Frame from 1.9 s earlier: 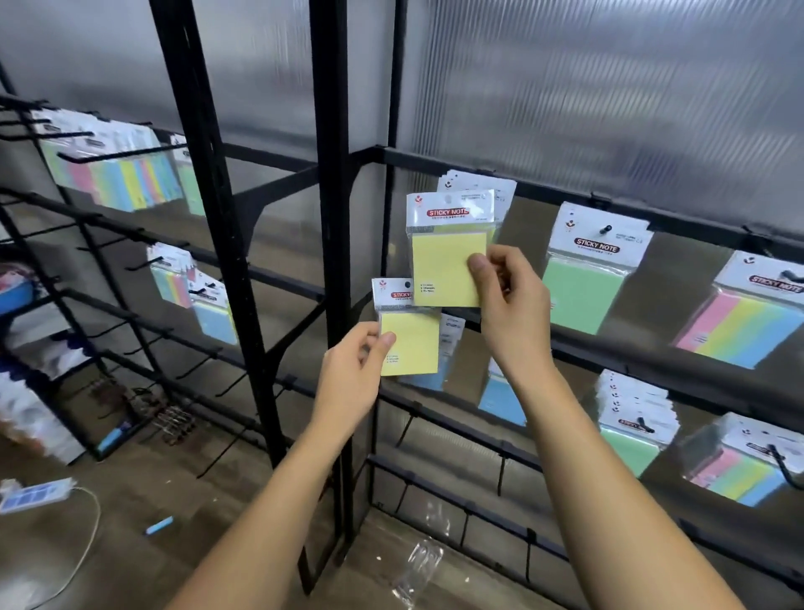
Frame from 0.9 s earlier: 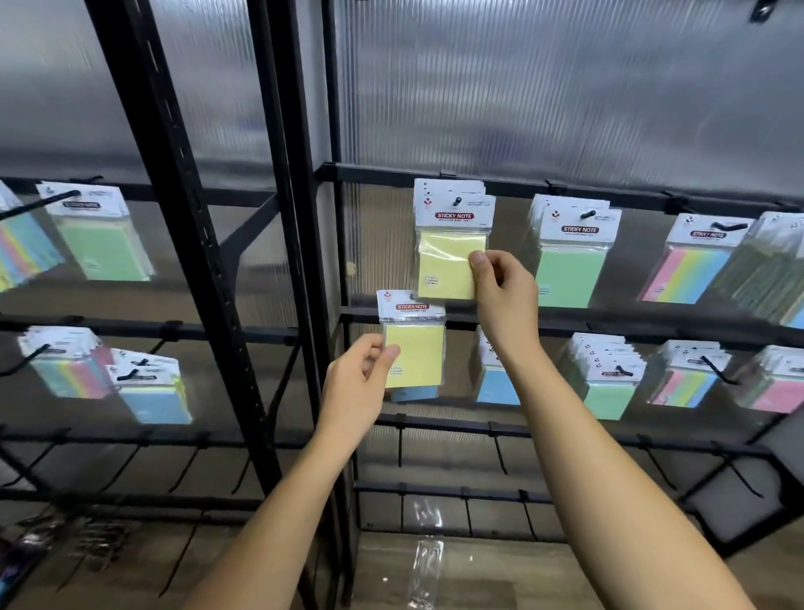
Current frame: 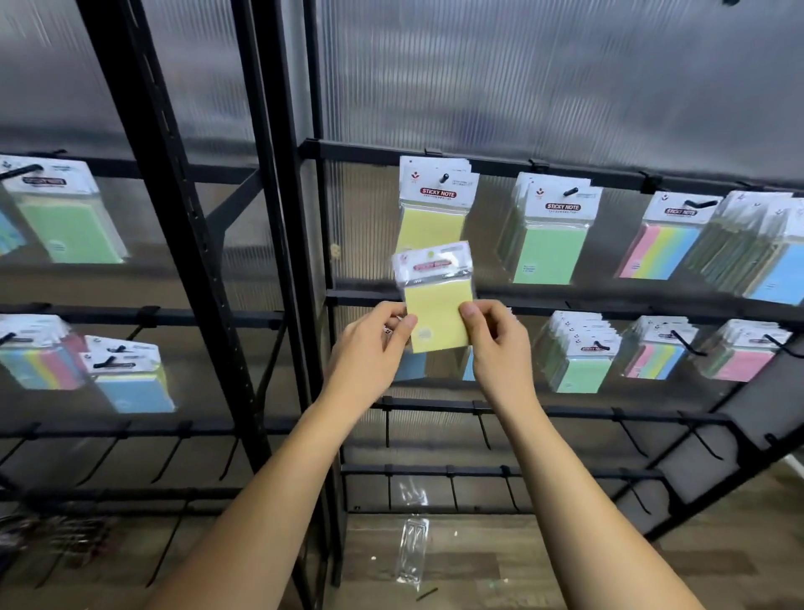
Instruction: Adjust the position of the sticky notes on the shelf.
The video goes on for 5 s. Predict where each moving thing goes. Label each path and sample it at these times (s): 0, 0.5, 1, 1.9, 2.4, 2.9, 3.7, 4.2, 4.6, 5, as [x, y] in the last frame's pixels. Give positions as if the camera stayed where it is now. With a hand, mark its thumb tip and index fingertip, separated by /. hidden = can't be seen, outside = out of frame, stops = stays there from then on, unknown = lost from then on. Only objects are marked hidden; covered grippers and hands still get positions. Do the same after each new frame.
yellow sticky note pack: [436, 297] [451, 217] [445, 225] [437, 220] stops
blue sticky note pack: [470, 365] [470, 365] [470, 365] [470, 365] [470, 365] [489, 355] [515, 379] [629, 391] [800, 391] outside
blue sticky note pack: [411, 363] [411, 363] [411, 363] [411, 363] [411, 363] [408, 357] [442, 373] [553, 376] [700, 377] [789, 368]
left hand: [408, 318]/[409, 320] [405, 310]/[406, 317] [401, 314]/[403, 321] [390, 355]/[389, 360] [400, 365]/[379, 356] [398, 367]/[384, 368] [425, 379]/[419, 382] [534, 381]/[529, 384] [679, 381]/[671, 380] [761, 371]/[754, 369]
right hand: [467, 306]/[458, 318] [482, 229]/[468, 241] [475, 234]/[461, 253] [468, 350]/[469, 362] [490, 366]/[516, 361] [498, 372]/[508, 375] [538, 391]/[532, 393] [653, 407]/[640, 409] outside/[801, 411] outside

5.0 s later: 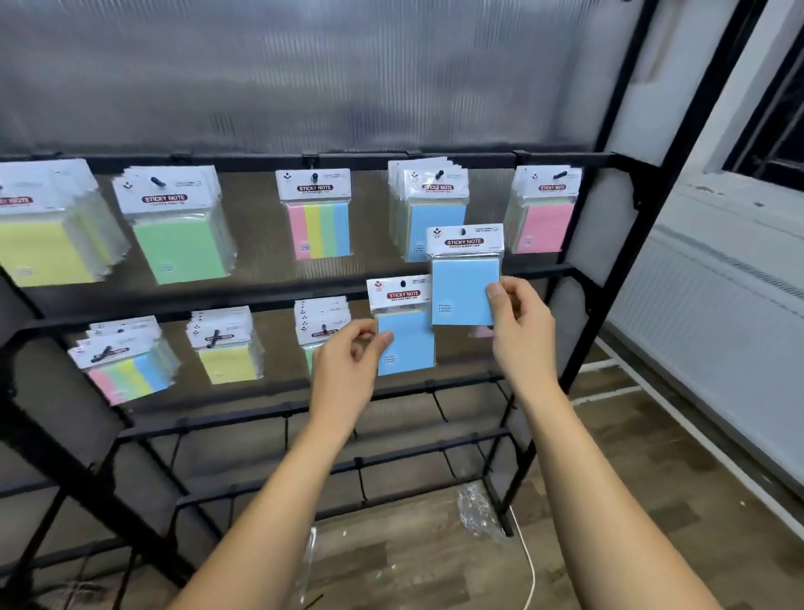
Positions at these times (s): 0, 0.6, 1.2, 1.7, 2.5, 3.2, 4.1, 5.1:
blue sticky note pack: [465, 275] [443, 213] [437, 214] [437, 214] hidden hidden hidden hidden
blue sticky note pack: [403, 325] [395, 305] [403, 309] [428, 299] [447, 214] [439, 216] stops
left hand: [388, 332]/[383, 331] [376, 313]/[368, 309] [384, 317]/[379, 316] [407, 305]/[404, 303] [401, 287]/[407, 292] [403, 260]/[403, 266] [413, 199]/[403, 211] [412, 181]/[398, 199]
right hand: [495, 284]/[483, 290] [472, 222]/[462, 229] [456, 264]/[449, 273] [453, 297]/[448, 311] [478, 209]/[482, 238] [465, 216]/[468, 234] [461, 196]/[466, 208] [449, 183]/[458, 197]

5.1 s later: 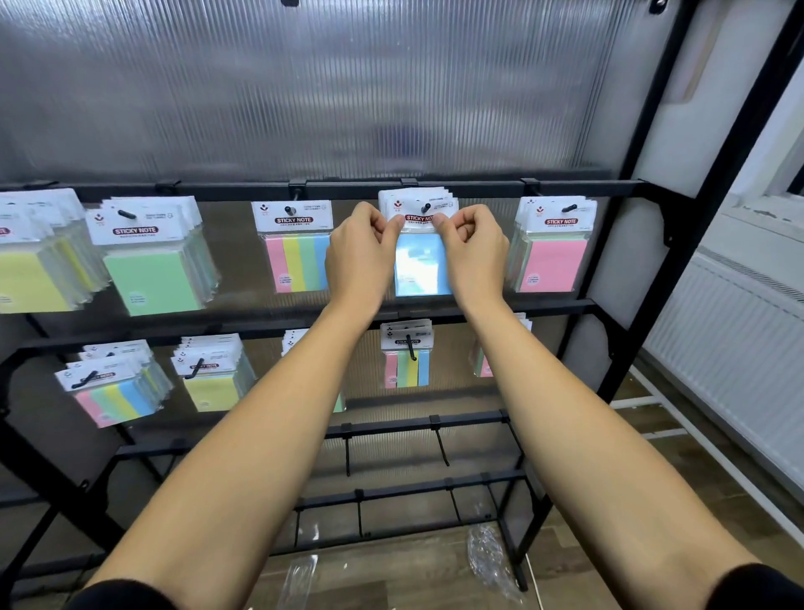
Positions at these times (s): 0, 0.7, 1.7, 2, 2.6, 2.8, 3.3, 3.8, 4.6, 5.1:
pink sticky note pack: [487, 360] [487, 360] [504, 359] [511, 372] [541, 377] [560, 336] [584, 259] [574, 250] [570, 253] [573, 245]
multicolor striped sticky note pack: [407, 357] [407, 357] [422, 372] [422, 389] [445, 381] [454, 358] [468, 325] [467, 316] [467, 312] [468, 305]
left hand: [397, 215]/[382, 233] [396, 361]/[384, 368] [415, 377]/[405, 387] [411, 393]/[407, 411] [426, 380]/[426, 397] [435, 356]/[434, 373] [447, 329]/[445, 340] [448, 324]/[447, 332] [449, 319]/[447, 328] [449, 314]/[448, 323]
right hand: [440, 216]/[450, 232] [468, 363]/[479, 378] [499, 371]/[510, 378] [515, 376]/[520, 402] [555, 367]/[541, 381] [574, 334]/[556, 343] [598, 273]/[581, 287] [588, 268]/[572, 288] [594, 268]/[580, 297] [601, 261]/[578, 286]

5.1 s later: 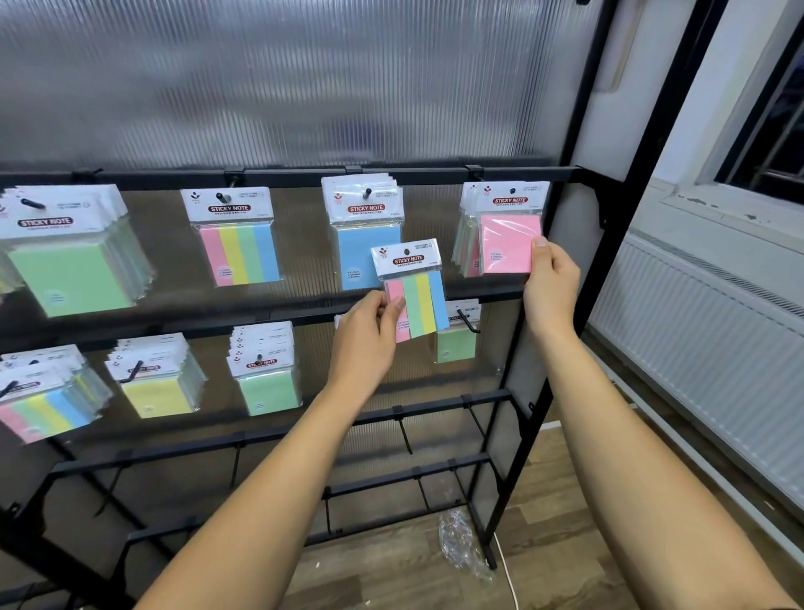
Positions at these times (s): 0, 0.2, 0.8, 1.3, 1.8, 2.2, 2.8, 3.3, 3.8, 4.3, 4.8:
multicolor striped sticky note pack: [412, 289] [414, 288] [412, 297] [305, 332] [201, 310] [205, 264] [216, 244] [225, 244] [229, 237] stops
yellow sticky note pack: [151, 386] [151, 386] [151, 386] [151, 386] [151, 386] [151, 386] [151, 386] [151, 386] [151, 386] [151, 386] [167, 388]
left hand: [396, 300]/[396, 310] [399, 297]/[398, 306] [397, 308]/[396, 321] [284, 344]/[286, 361] [180, 328]/[184, 342] [156, 336]/[159, 349] [171, 330]/[175, 343] [172, 330]/[179, 342] [176, 378]/[173, 389] [158, 414]/[136, 413] [156, 406]/[133, 409]
right hand: [540, 243]/[521, 269] [541, 246]/[522, 270] [483, 314]/[471, 319] [335, 317]/[320, 337] [227, 300]/[231, 326] [232, 264]/[225, 279] [250, 240]/[236, 271] [256, 239]/[249, 269] [263, 327]/[255, 345] [259, 394]/[304, 384] [255, 399]/[278, 406]

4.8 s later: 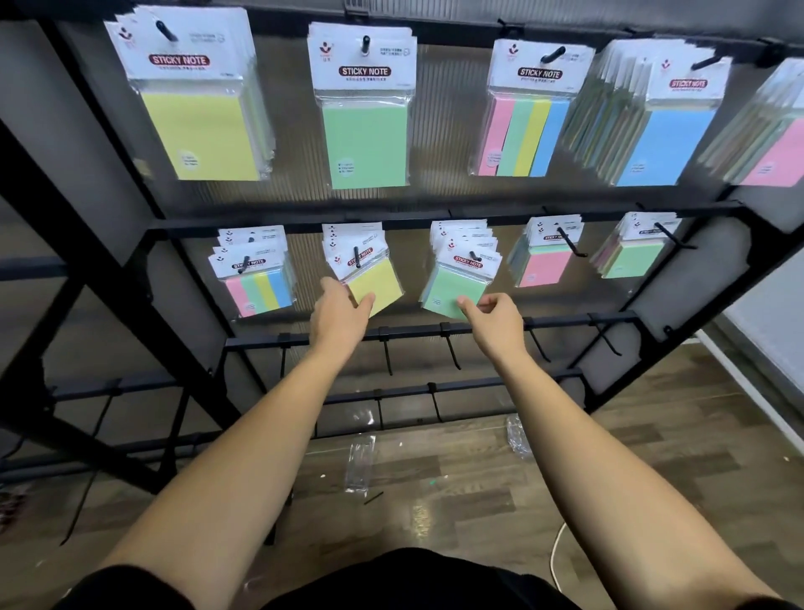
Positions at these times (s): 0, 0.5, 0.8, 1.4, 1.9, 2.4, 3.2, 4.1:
yellow sticky note pack: [367, 278] [366, 298] [351, 306] [250, 234] [256, 198] [251, 198] [221, 186] [188, 109]
green sticky note pack: [459, 280] [464, 296] [449, 300] [380, 216] [374, 112] [372, 107] [363, 116] [363, 116]
left hand: [369, 294]/[345, 295] [358, 302]/[350, 329] [332, 306]/[318, 339] [224, 247]/[217, 291] [222, 208]/[229, 253] [222, 207]/[230, 243] [197, 194]/[176, 242] [174, 235]/[177, 249]
right hand: [462, 296]/[477, 305] [485, 302]/[486, 332] [473, 302]/[466, 328] [416, 225]/[396, 242] [408, 115]/[393, 148] [404, 115]/[403, 171] [327, 189]/[313, 232] [215, 90]/[218, 131]

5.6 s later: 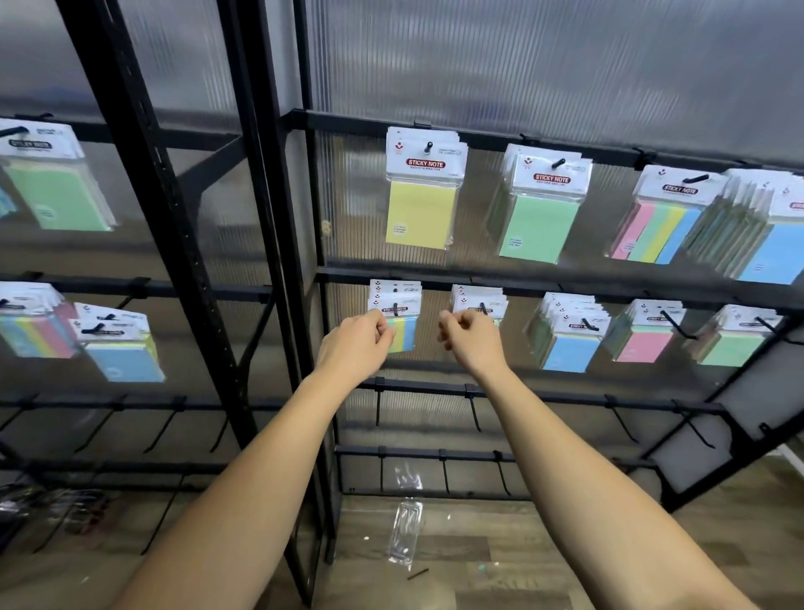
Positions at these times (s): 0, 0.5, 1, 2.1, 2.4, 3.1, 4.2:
multicolor striped sticky note pack: [396, 325] [396, 325] [418, 307] [606, 300] [784, 290] outside hidden
multicolor striped sticky note pack: [480, 309] [480, 309] [474, 319] [608, 316] [770, 299] outside outside
left hand: [389, 326]/[385, 337] [383, 332]/[362, 333] [394, 342]/[376, 345] [459, 339]/[457, 356] [533, 335]/[525, 357] [614, 306]/[619, 330] [615, 315]/[601, 330]
right hand: [444, 312]/[439, 333] [470, 339]/[493, 344] [473, 345]/[483, 351] [571, 346]/[569, 376] [645, 339]/[632, 359] [745, 238]/[719, 257] [690, 243]/[676, 272]

